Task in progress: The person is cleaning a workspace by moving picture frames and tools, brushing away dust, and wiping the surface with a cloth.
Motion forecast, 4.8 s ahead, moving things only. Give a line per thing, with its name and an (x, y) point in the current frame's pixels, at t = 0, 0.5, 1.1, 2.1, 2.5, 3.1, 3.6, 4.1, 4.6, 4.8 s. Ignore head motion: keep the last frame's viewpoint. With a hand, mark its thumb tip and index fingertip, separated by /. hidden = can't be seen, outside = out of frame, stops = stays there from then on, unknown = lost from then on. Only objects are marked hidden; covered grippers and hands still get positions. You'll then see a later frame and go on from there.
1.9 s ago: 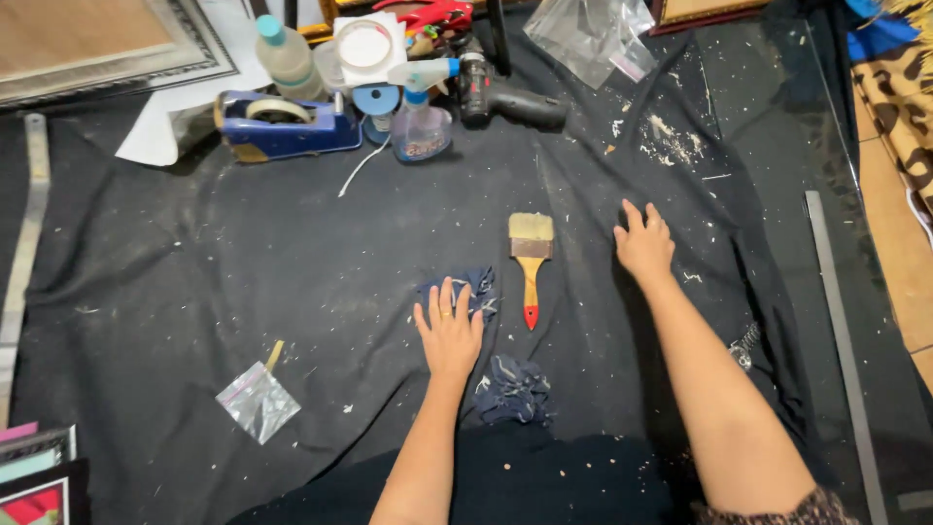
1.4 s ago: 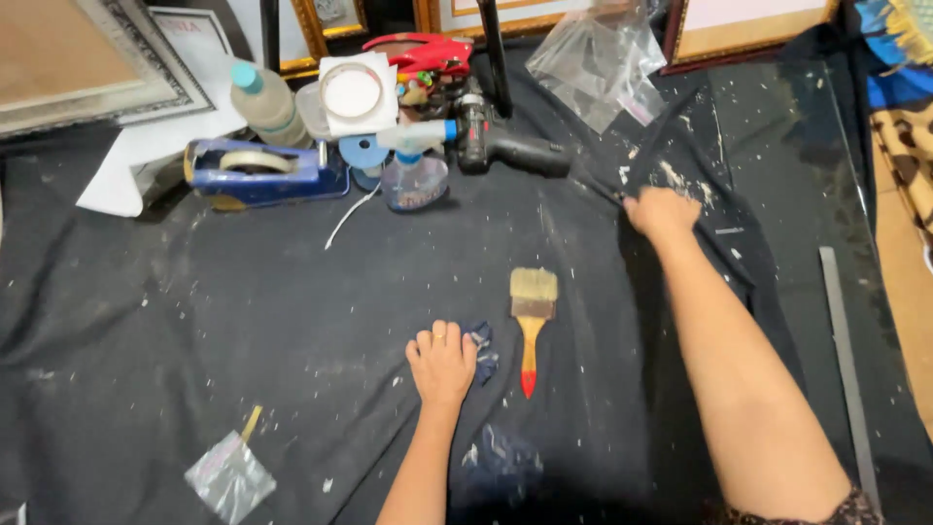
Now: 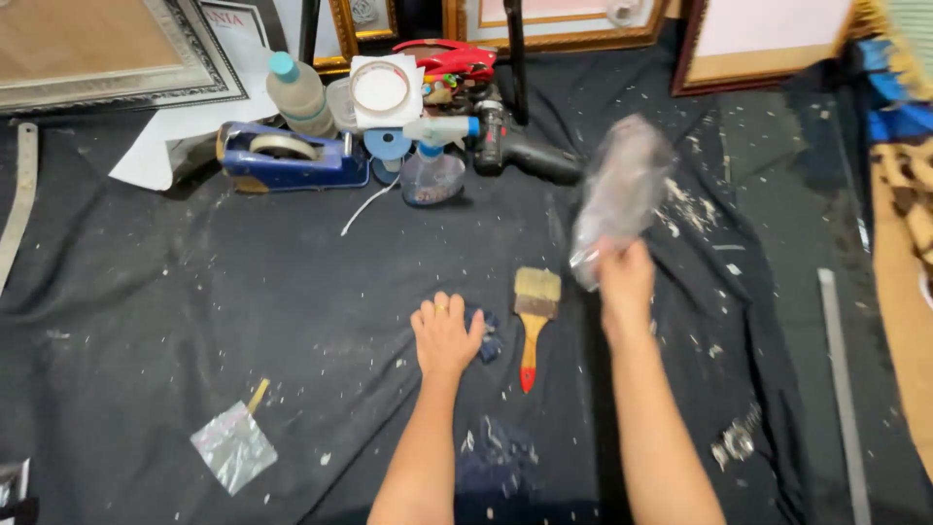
large clear plastic bag: (620, 197) (462, 353) (409, 415) (394, 397) (380, 397) (431, 406) (140, 453) (72, 499) (107, 481) (158, 476)
small clear zip bag: (233, 446) (233, 446) (233, 446) (233, 446) (233, 446) (233, 446) (233, 446) (250, 422) (281, 395) (322, 390)
small clear zip bag: (665, 103) (665, 103) (665, 103) hidden hidden (607, 362) (347, 375) (280, 375) (317, 346) (373, 316)
left hand: (478, 313)/(457, 309) (414, 346)/(405, 345) (304, 433)/(300, 408) (286, 422)/(245, 402) (280, 445)/(274, 445) (397, 460)/(396, 453) (129, 501)/(124, 501) outside (102, 496)/(101, 496) (144, 497)/(138, 485)
right hand: (600, 251)/(603, 246) (537, 423)/(536, 389) (411, 357)/(412, 316) (486, 330)/(499, 303) (469, 372)/(461, 358) (607, 386)/(605, 367) (329, 415)/(334, 405) (278, 409)/(285, 387) (294, 389)/(304, 366) (334, 379)/(345, 358)

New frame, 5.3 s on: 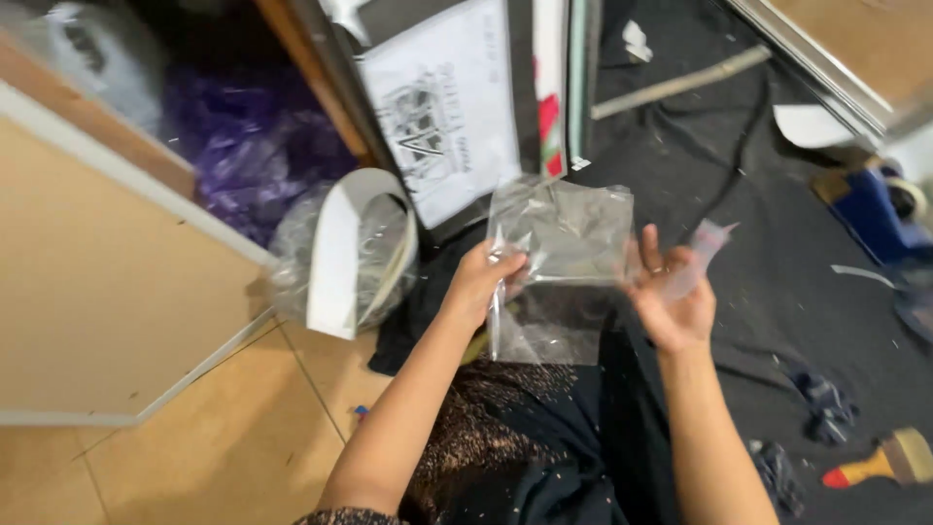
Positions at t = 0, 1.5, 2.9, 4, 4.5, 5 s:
large clear plastic bag: (557, 265) (307, 270) hidden hidden hidden hidden
left hand: (525, 257)/(514, 247) (504, 334)/(510, 328) (701, 452)/(700, 436) (744, 485)/(787, 472) outside outside
right hand: (701, 259)/(693, 259) (607, 260)/(593, 255) outside outside outside outside

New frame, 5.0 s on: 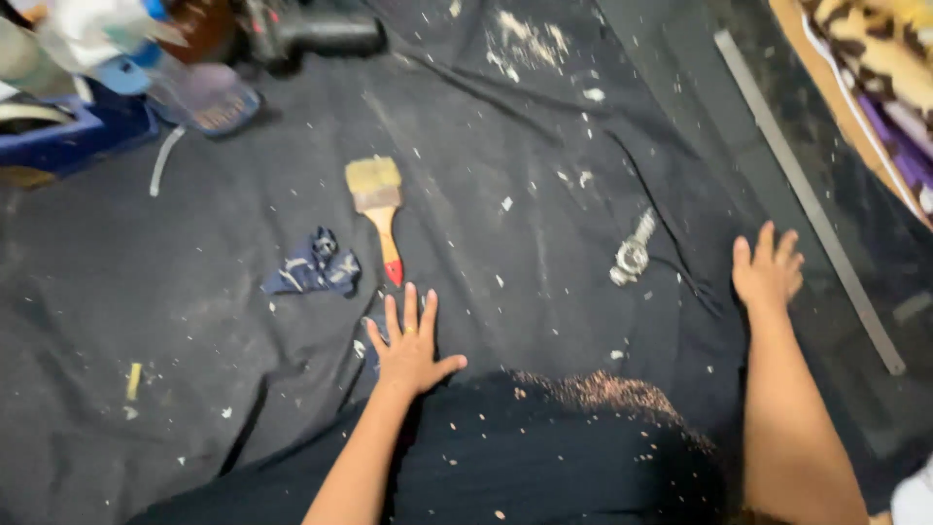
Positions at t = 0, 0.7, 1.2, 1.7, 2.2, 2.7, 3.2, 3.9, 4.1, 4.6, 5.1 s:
silver wristwatch: (633, 255) (633, 255) (633, 255) (625, 231) (603, 250) (252, 214) (141, 172) (143, 158) stops
navy rag with white stitching: (313, 267) (313, 267) (313, 267) (313, 267) (313, 267) (313, 267) (313, 267) (313, 267) (298, 271) (181, 401) outside
crumpled navy rag: (382, 354) (382, 354) (382, 354) (382, 354) (382, 354) (382, 354) (382, 354) (382, 354) (384, 350) (387, 339) (266, 370)
left hand: (461, 364)/(427, 295) (466, 359)/(430, 286) (461, 357)/(423, 281) (428, 403)/(404, 343) (275, 409)/(237, 386) (297, 416)/(229, 349) (285, 420)/(234, 349) (287, 411)/(227, 349) (281, 414)/(232, 384) (262, 399)/(216, 386) (266, 402)/(248, 383)
right hand: (740, 243)/(772, 224) (778, 198)/(799, 199) (696, 330)/(702, 318) (586, 241)/(640, 229) (580, 271)/(622, 257) (261, 246)/(266, 194) (183, 192)/(144, 147) (362, 303)/(364, 299) (318, 294)/(287, 265) (353, 324)/(378, 299) (285, 321)/(301, 292)

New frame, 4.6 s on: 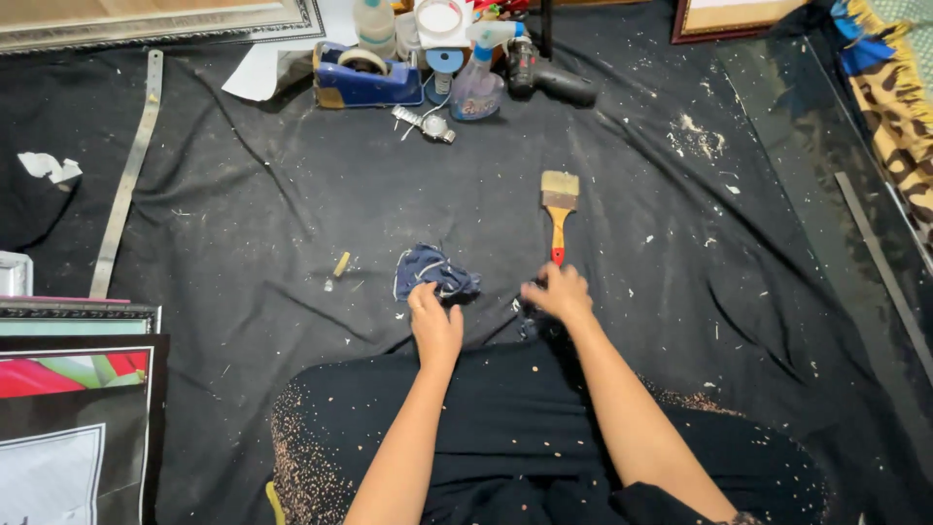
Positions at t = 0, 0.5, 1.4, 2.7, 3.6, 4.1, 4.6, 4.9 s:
paintbrush with red-tipped wooden handle: (558, 211) (558, 211) (721, 271) (515, 122) (371, 209) (417, 229) (393, 258) (539, 240)
navy rag with white stitching: (432, 274) (405, 249) (405, 249) (405, 249) (405, 249) (405, 249) (283, 283) (305, 270)
crumpled navy rag: (536, 315) (463, 291) (433, 278) (433, 278) (433, 278) (422, 270) (319, 269) (327, 260)
left hand: (456, 309)/(434, 283) (467, 309)/(466, 287) (529, 338)/(535, 304) (468, 322)/(428, 270) (469, 306)/(434, 270) (419, 293)/(424, 281) (351, 298)/(320, 273) (313, 290)/(311, 280)
right hand: (524, 289)/(542, 281) (505, 256)/(512, 244) (720, 277)/(732, 275) (518, 150)/(525, 136) (396, 224)/(395, 214) (437, 253)/(437, 240) (408, 283)/(415, 272) (540, 255)/(544, 250)

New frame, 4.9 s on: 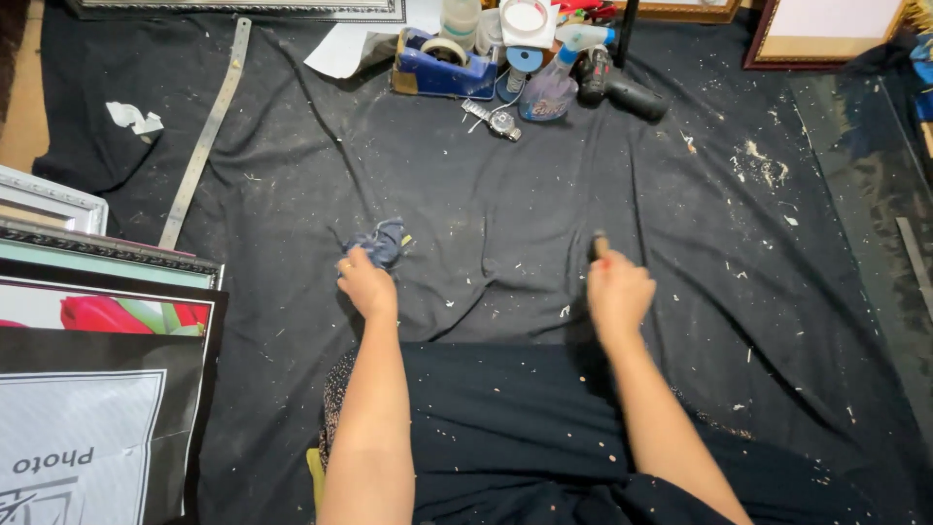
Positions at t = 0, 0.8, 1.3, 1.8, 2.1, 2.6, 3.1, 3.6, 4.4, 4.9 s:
paintbrush with red-tipped wooden handle: (601, 249) (480, 275) (604, 205) (588, 178) (617, 160) (606, 134) (683, 159) (723, 219) (659, 258) (381, 276)
navy rag with white stitching: (370, 249) (329, 274) (329, 274) (329, 274) (329, 274) (329, 274) (329, 274) (329, 274) (326, 269) (306, 263)
crumpled navy rag: (383, 242) (370, 253) (370, 253) (370, 253) (370, 253) (370, 253) (370, 253) (370, 253) (367, 246) (324, 259)
left hand: (367, 269)/(367, 260) (441, 286)/(437, 282) (559, 338)/(559, 340) (572, 310)/(571, 316) (599, 313)/(591, 308) (542, 267)/(530, 249) (542, 267)/(530, 251) (540, 266)/(528, 250) (399, 251)/(398, 256) (294, 285)/(284, 268)
right hand: (600, 264)/(605, 260) (483, 280)/(486, 274) (592, 216)/(599, 212) (604, 190)/(603, 183) (647, 168)/(644, 163) (628, 142)/(627, 134) (708, 168)/(708, 168) (741, 217)/(741, 218) (676, 268)/(682, 260) (392, 287)/(394, 277)

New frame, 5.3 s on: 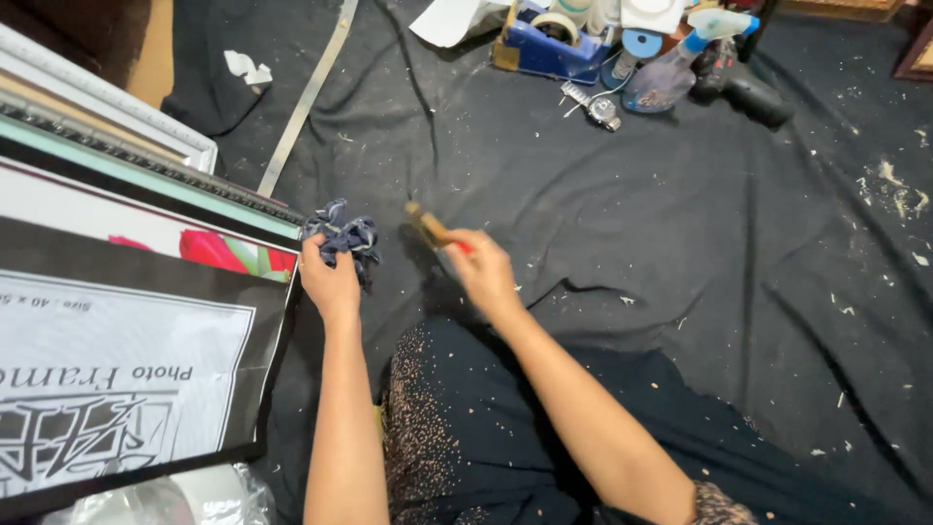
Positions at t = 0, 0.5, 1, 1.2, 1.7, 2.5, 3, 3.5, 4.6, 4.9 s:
paintbrush with red-tipped wooden handle: (434, 230) (676, 245) (666, 203) (673, 181) outside outside outside outside outside hidden
navy rag with white stitching: (340, 238) (391, 214) (438, 246) (444, 254) (444, 254) (444, 254) (444, 254) (444, 254) (534, 269) (657, 267)
crumpled navy rag: (351, 236) (401, 210) (450, 242) (454, 249) (454, 249) (454, 249) (454, 249) (454, 249) (539, 260) (664, 261)
left hand: (342, 254)/(326, 237) (391, 236)/(378, 214) (465, 273)/(444, 253) (468, 285)/(447, 261) (463, 297)/(442, 273) (452, 313)/(439, 285) (460, 306)/(441, 285) (458, 307)/(442, 283) (479, 287)/(471, 257) (391, 315)/(377, 286)
right hand: (448, 250)/(445, 238) (668, 288)/(665, 274) (627, 226)/(640, 206) (643, 184)/(651, 176) outside outside outside outside (564, 269)/(557, 248) (641, 277)/(656, 258)

